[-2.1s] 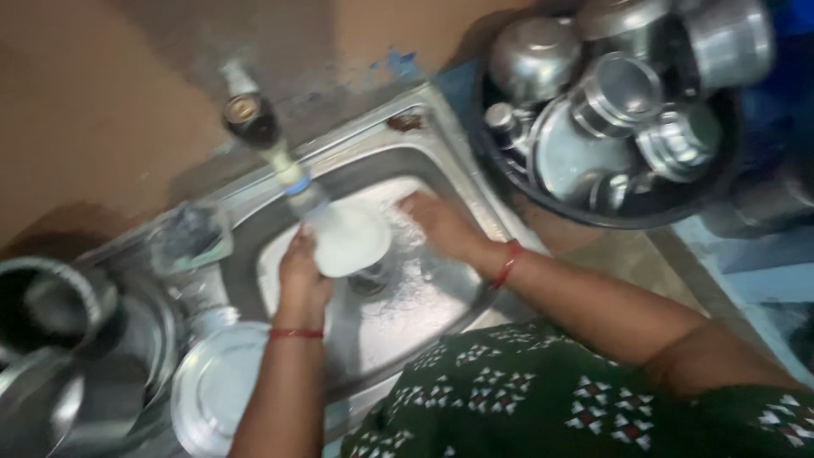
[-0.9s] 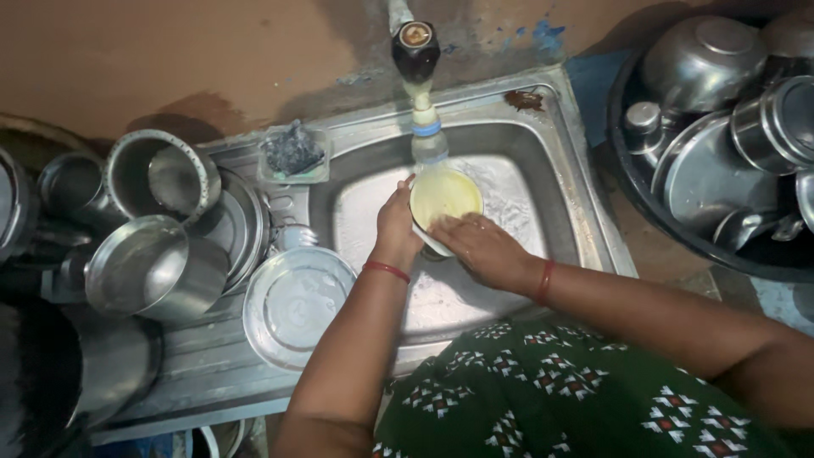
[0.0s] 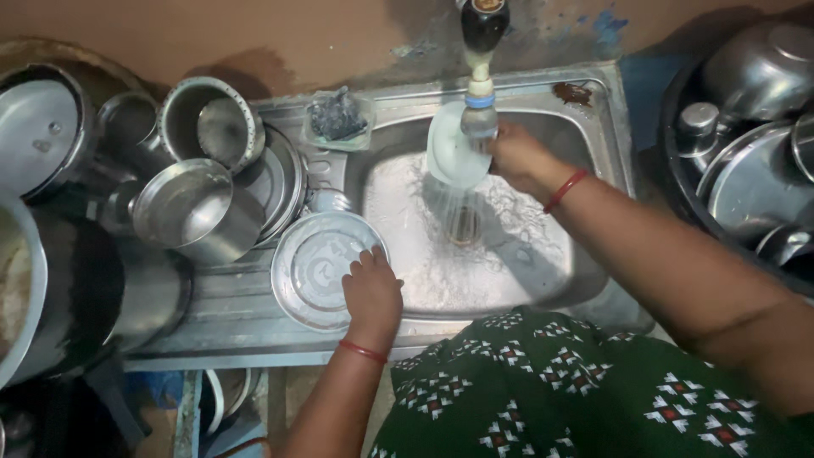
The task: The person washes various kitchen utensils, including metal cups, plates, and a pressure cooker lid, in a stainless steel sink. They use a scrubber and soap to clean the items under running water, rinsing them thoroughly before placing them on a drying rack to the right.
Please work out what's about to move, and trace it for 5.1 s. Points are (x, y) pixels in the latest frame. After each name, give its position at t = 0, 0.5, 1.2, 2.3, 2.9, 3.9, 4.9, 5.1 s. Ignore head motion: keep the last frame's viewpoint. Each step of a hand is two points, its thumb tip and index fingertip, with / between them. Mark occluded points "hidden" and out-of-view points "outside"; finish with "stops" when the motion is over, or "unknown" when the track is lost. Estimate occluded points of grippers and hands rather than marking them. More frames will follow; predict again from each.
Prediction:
small white plastic lid: (455, 146) (504, 158) (674, 118) (728, 158) stops
round steel plate: (329, 270) (320, 262) (454, 177) (512, 186) (489, 198) (520, 200) (511, 171) (488, 170)
left hand: (395, 279)/(375, 247) (366, 262)/(365, 254) (438, 158)/(434, 142) (449, 162)/(463, 157) (454, 204)/(459, 186) (483, 146)/(485, 148) (455, 153)/(463, 137) (422, 154)/(428, 135)
right hand: (472, 143)/(465, 128) (527, 147)/(511, 133) (713, 122)/(700, 111) (487, 198)/(482, 181) (459, 155)/(465, 150) (520, 186)/(513, 175) (450, 185)/(450, 163) (459, 224)/(458, 188)

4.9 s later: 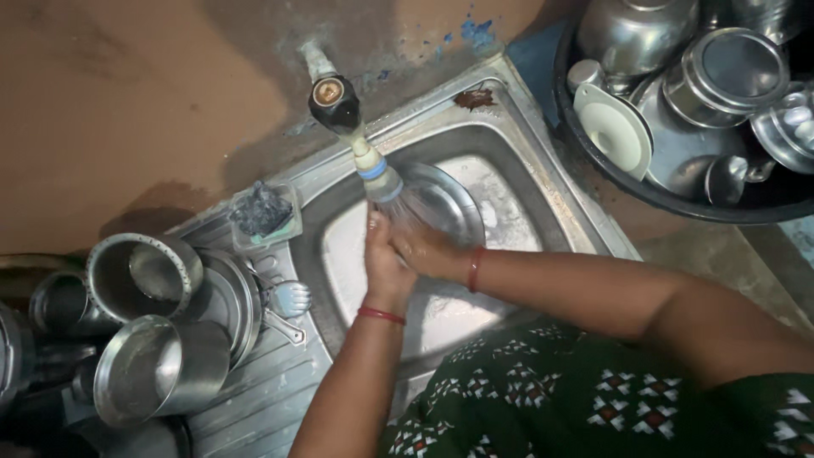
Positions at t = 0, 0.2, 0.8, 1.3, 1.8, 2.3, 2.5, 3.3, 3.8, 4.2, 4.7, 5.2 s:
round steel plate: (432, 214) (411, 222) (395, 242) (401, 216) (455, 211) (510, 148) (541, 123) (609, 58) outside outside outside (588, 18)
black tap knob: (333, 102) (333, 102) (333, 102) (333, 102) (333, 102) (336, 81) (325, 82) (342, 89) (345, 95) (347, 100) (350, 103) (343, 101)
left hand: (380, 213)/(385, 192) (351, 224)/(354, 201) (331, 251)/(338, 228) (341, 272)/(345, 261) (311, 289)/(312, 285) (377, 83)/(311, 56) (354, 78)/(321, 56) (368, 88)/(339, 62) (367, 92)/(337, 68) (367, 96)/(339, 74) (369, 97)/(341, 77) (363, 99)/(339, 78)
right hand: (393, 237)/(387, 215) (411, 273)/(399, 238) (421, 273)/(398, 265) (418, 214)/(415, 212) (468, 195)/(465, 195) (569, 128)/(561, 124) (618, 102)/(604, 92) (724, 7)/outside outside outside outside outside

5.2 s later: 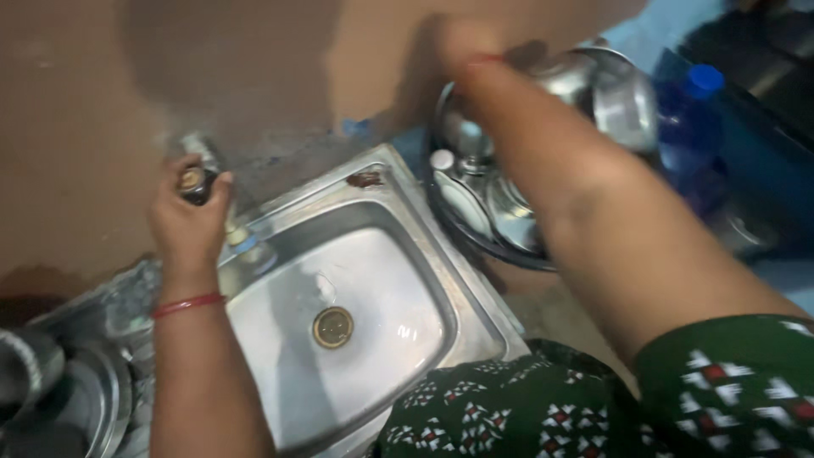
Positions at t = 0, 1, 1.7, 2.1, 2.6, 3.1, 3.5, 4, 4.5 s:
black tap knob: (195, 183) (152, 181) stops
dark scouring pad: (131, 293) (131, 293) (131, 293) (107, 301) (149, 250) (150, 290) (160, 266) (166, 252) (272, 301)
clear plastic soap dish with green soap: (134, 305) (134, 305) (134, 305) (134, 305) (134, 305) (134, 305) (106, 308) (56, 330) (169, 296)
left hand: (228, 179)/(202, 161) (362, 186)/(323, 135) outside outside outside outside outside (97, 413)/(98, 398) (149, 292)/(151, 292)
right hand: (479, 33)/(493, 38) (483, 189)/(481, 182) (190, 296)/(191, 290) (121, 315)/(120, 279) (156, 246)/(151, 240) (174, 291)/(174, 285) (169, 259)/(165, 257) (171, 231)/(156, 237) (269, 285)/(263, 277)

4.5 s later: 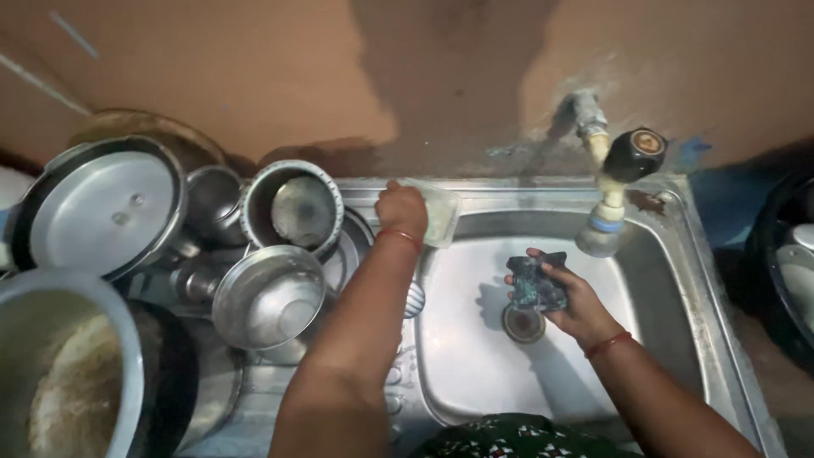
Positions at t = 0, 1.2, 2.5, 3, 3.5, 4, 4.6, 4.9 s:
dark scouring pad: (538, 281) (527, 282) (538, 299) (539, 302) (538, 302) (554, 313) (603, 328) (611, 310)
clear plastic soap dish with green soap: (430, 215) (421, 216) (398, 211) (398, 211) (408, 214) (411, 221) stops
small metal pot with flat rim: (291, 209) (291, 209) (291, 209) (291, 209) (291, 209) (290, 205) (398, 186) (506, 324)
left hand: (412, 200)/(409, 200) (389, 200)/(388, 204) (468, 205)/(466, 201) (464, 192)/(461, 187) (411, 197)/(409, 197) (340, 218)/(336, 219) (405, 222)/(394, 217) (505, 307)/(495, 311)
right hand: (545, 266)/(528, 252) (544, 257)/(515, 251) (539, 280)/(524, 269) (540, 284)/(525, 273) (533, 299)/(522, 270) (551, 281)/(538, 301) (599, 303)/(590, 320) (603, 293)/(602, 296)

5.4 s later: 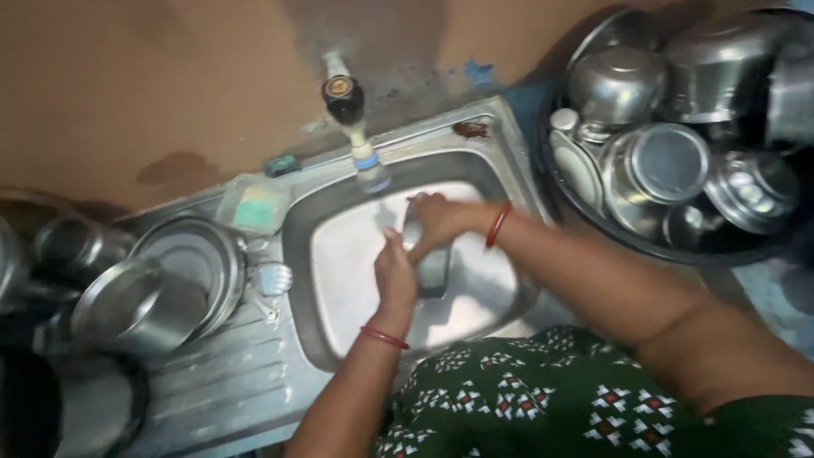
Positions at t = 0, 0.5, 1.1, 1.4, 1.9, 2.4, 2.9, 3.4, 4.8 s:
dark scouring pad: hidden hidden (448, 221) (387, 248) (339, 267) (299, 266) (257, 337) (272, 279) hidden
small metal pot with flat rim: (426, 252) (413, 235) (415, 250) (378, 258) (344, 283) (289, 318) (251, 310) (275, 328) (279, 310)
left hand: (387, 232)/(411, 234) (378, 236)/(400, 245) (384, 251)/(394, 270) (329, 274)/(355, 261) (284, 298)/(314, 282) (257, 324)/(261, 315) (223, 315)/(224, 295) (262, 303)/(262, 273) (252, 307)/(264, 274)
right hand: (413, 264)/(413, 215) (405, 256)/(389, 189) (397, 207)/(397, 218) (373, 286)/(371, 246) (340, 299)/(330, 273) (298, 249)/(283, 250) (249, 360)/(248, 330) (308, 314)/(287, 308) (310, 369)/(269, 350)

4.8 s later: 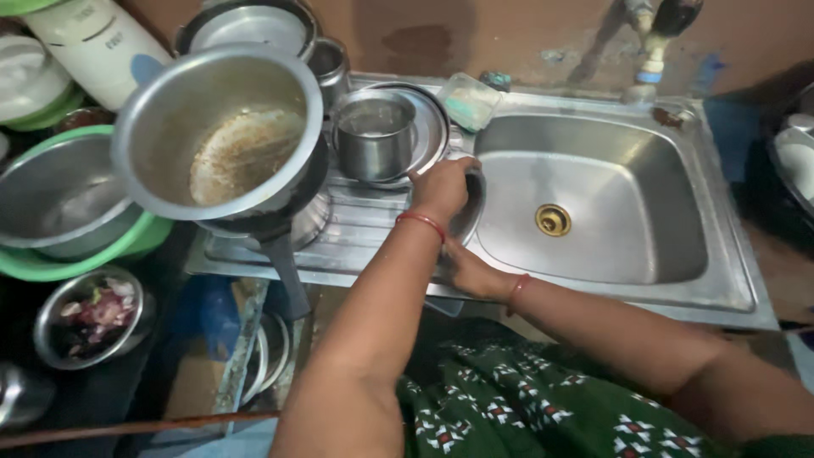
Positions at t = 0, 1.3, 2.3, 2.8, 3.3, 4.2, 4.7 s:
dark scouring pad: hidden (462, 175) (437, 183) (447, 215) hidden hidden (472, 243)
small metal pot with flat rim: (460, 207) (456, 209) (442, 221) (441, 223) (467, 200) (467, 202) (438, 215)
left hand: (452, 190)/(476, 168) (450, 162)/(457, 160) (424, 190)/(426, 163) (417, 198)/(416, 170) (439, 187)/(434, 171) (443, 186)/(440, 175) (405, 196)/(401, 174)
right hand: (454, 274)/(429, 238) (464, 224)/(444, 206) (460, 221)/(438, 217) (458, 238)/(440, 213) (449, 223)/(439, 205) (447, 214)/(443, 196) (480, 270)/(466, 239)

